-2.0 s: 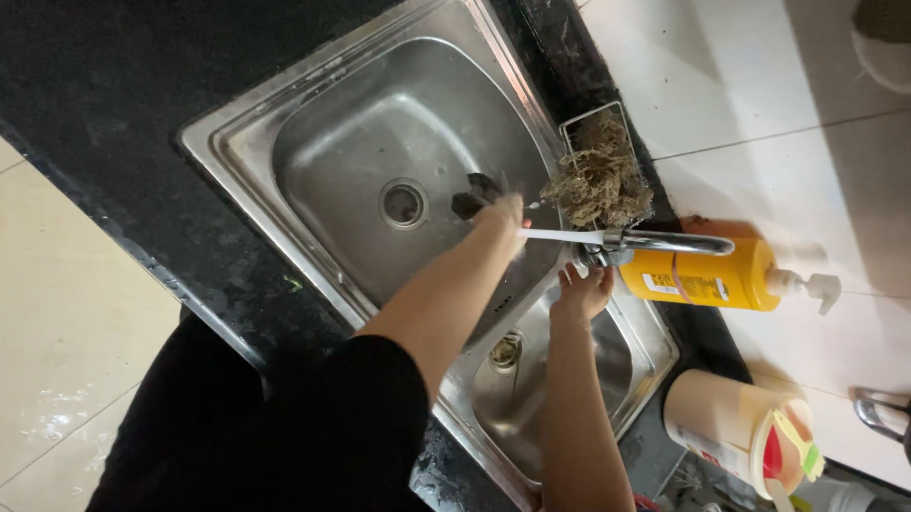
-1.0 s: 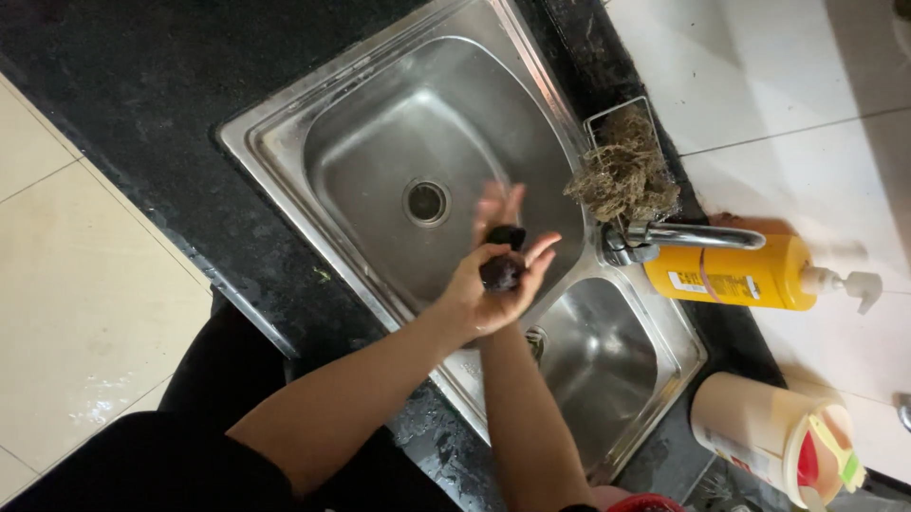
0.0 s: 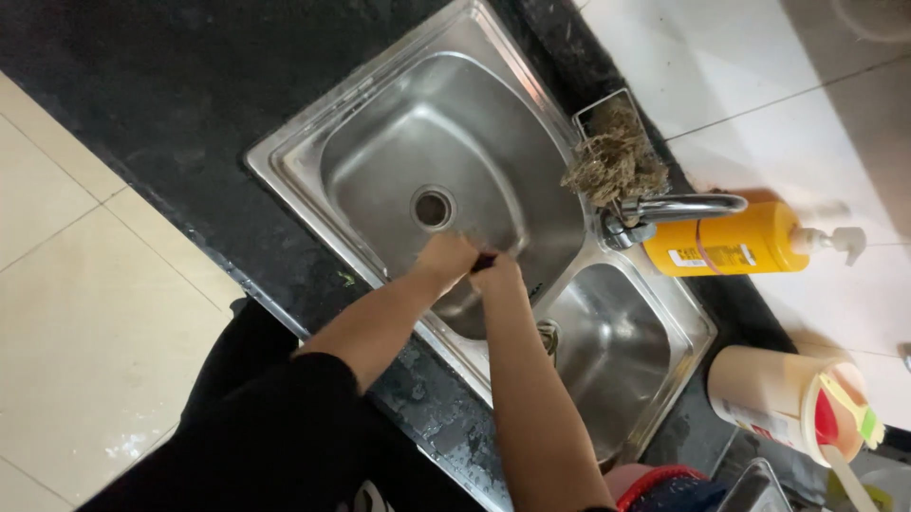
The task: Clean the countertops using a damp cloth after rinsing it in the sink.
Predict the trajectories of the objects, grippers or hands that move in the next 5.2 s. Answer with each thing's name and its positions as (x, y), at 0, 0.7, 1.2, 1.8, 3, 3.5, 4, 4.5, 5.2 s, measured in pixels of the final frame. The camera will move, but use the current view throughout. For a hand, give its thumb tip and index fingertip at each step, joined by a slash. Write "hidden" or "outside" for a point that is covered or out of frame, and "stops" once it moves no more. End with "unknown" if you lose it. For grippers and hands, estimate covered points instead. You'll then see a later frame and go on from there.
dark patterned cloth: (483, 262) (113, 426) outside outside outside hidden hidden hidden outside
left hand: (462, 263)/(461, 261) (92, 464)/(89, 397) outside unknown
right hand: (504, 230)/(486, 234) (145, 379)/(144, 339) outside outside outside unknown

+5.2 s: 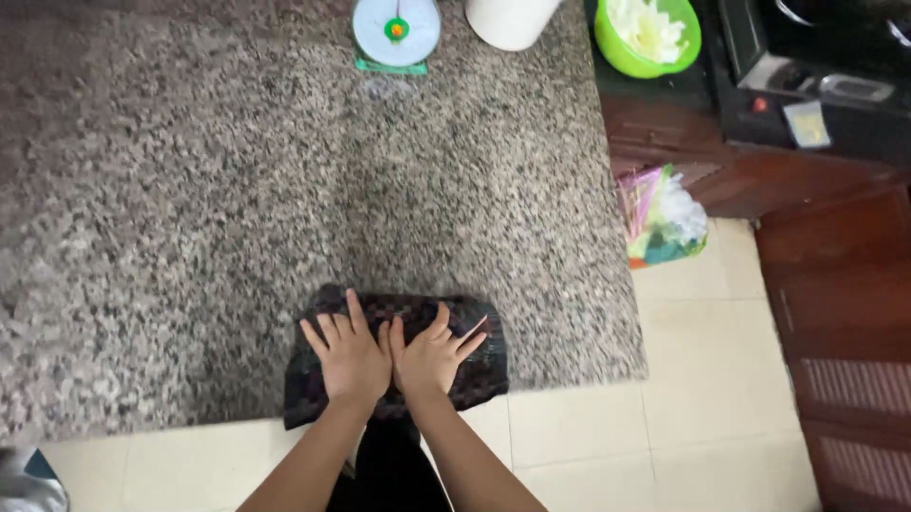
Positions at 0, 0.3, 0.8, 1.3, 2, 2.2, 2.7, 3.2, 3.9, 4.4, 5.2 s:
dark patterned cloth: (397, 353) (396, 220) (386, 124) (354, 217) (262, 335) (261, 222) (208, 34) (158, 104) (31, 390) (78, 279) (102, 64)
left hand: (383, 325)/(345, 293) (392, 194)/(365, 161) (387, 114)/(384, 84) (356, 217)/(352, 177) (248, 304)/(233, 264) (244, 186)/(220, 153) (209, 26)/outside (158, 94)/(148, 52) (18, 391)/outside (80, 250)/(59, 202) (100, 62)/(86, 22)
right hand: (398, 322)/(450, 304) (402, 193)/(448, 172) (390, 114)/(405, 77) (353, 213)/(367, 168) (261, 300)/(335, 271) (256, 187)/(331, 163) (209, 28)/outside (155, 95)/(171, 49) (40, 381)/(95, 324) (87, 252)/(151, 219) (92, 62)/(90, 18)

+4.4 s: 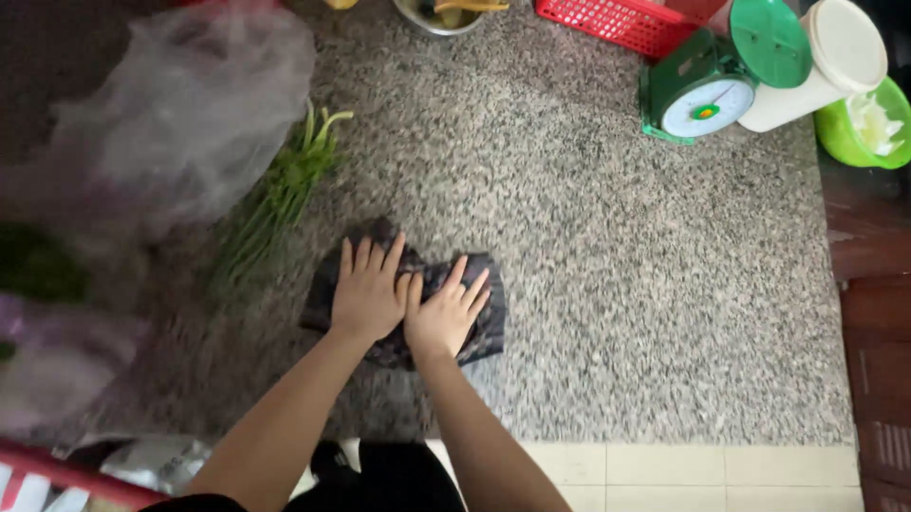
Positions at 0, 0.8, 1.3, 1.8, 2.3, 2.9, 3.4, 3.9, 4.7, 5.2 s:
dark patterned cloth: (406, 299) (415, 109) (433, 256) (508, 375) (540, 237) (530, 122) (534, 250) (574, 394) (599, 171) (599, 161)
left hand: (408, 275)/(396, 231) (412, 107)/(407, 70) (430, 259)/(420, 218) (505, 362)/(473, 317) (539, 211)/(512, 174) (533, 117)/(533, 87) (534, 252)/(533, 212) (580, 390)/(564, 350) (606, 165)/(599, 129) (599, 158)/(592, 124)
right hand: (416, 278)/(469, 258) (416, 109)/(420, 72) (435, 262)/(438, 218) (513, 361)/(577, 348) (545, 210)/(599, 198) (537, 118)/(550, 85) (534, 254)/(546, 216) (576, 388)/(622, 361) (608, 171)/(611, 140) (606, 156)/(615, 123)

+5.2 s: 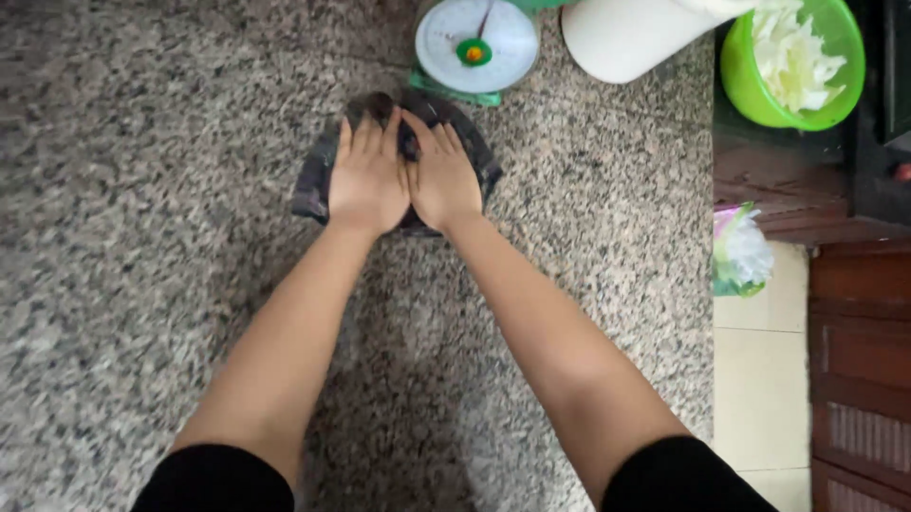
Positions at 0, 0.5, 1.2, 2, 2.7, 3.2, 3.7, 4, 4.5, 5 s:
dark patterned cloth: (399, 164) (406, 450) (504, 402) (488, 177) (523, 438) outside (589, 355) (584, 232) (583, 220) (600, 481)
left hand: (401, 157)/(385, 106) (414, 441)/(399, 392) (513, 379)/(502, 331) (497, 162)/(490, 122) (530, 431)/(523, 387) outside/(586, 495) (599, 346)/(600, 302) (593, 221)/(589, 180) (597, 207)/(590, 165) (609, 473)/(601, 431)
right hand: (403, 157)/(409, 108) (420, 446)/(420, 397) (524, 371)/(578, 350) (498, 157)/(509, 118) (532, 433)/(546, 390) outside/(621, 495) (603, 340)/(624, 300) (599, 216)/(623, 178) (603, 199)/(636, 162) (614, 458)/(640, 414)

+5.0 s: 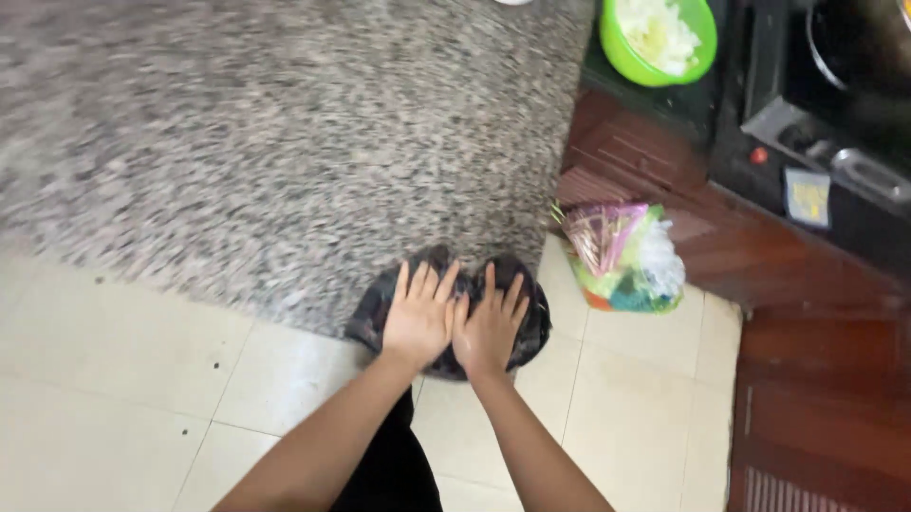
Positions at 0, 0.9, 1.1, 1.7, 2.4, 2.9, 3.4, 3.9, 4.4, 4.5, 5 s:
dark patterned cloth: (446, 311) (2, 313) outside outside (50, 250) (377, 338) (384, 307) (16, 108) outside outside (167, 11)
left hand: (453, 302)/(452, 261) outside outside outside (45, 246)/outside (390, 347)/(409, 307) (385, 295)/(397, 263) outside outside outside (171, 11)/outside
right hand: (462, 296)/(492, 264) outside outside outside (40, 237)/(56, 191) (396, 340)/(431, 323) (394, 292)/(422, 270) (16, 95)/(27, 43) outside outside outside

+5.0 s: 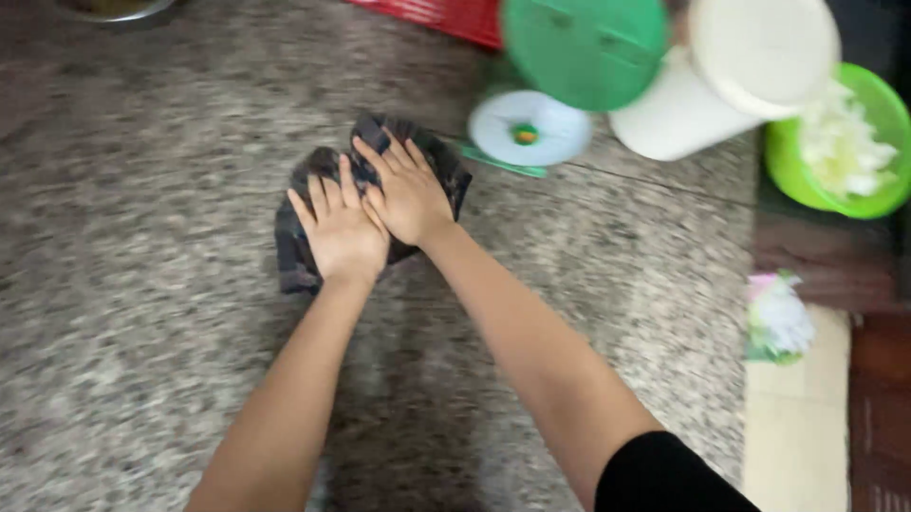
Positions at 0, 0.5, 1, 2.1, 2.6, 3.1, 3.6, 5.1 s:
dark patterned cloth: (367, 201) (664, 249) (681, 310) outside (419, 457) (326, 263) (298, 133) (538, 445)
left hand: (369, 199)/(340, 157) (673, 247)/(669, 206) (711, 313)/(710, 270) outside/(395, 509) (395, 439)/(349, 399) (325, 241)/(291, 183) (294, 115)/(288, 70) (376, 441)/(401, 401)
right hand: (370, 184)/(362, 135) (676, 243)/(690, 203) (713, 306)/(745, 279) outside/(535, 501) (438, 452)/(464, 410) (337, 263)/(378, 210) (307, 116)/(314, 75) (704, 482)/(701, 415)

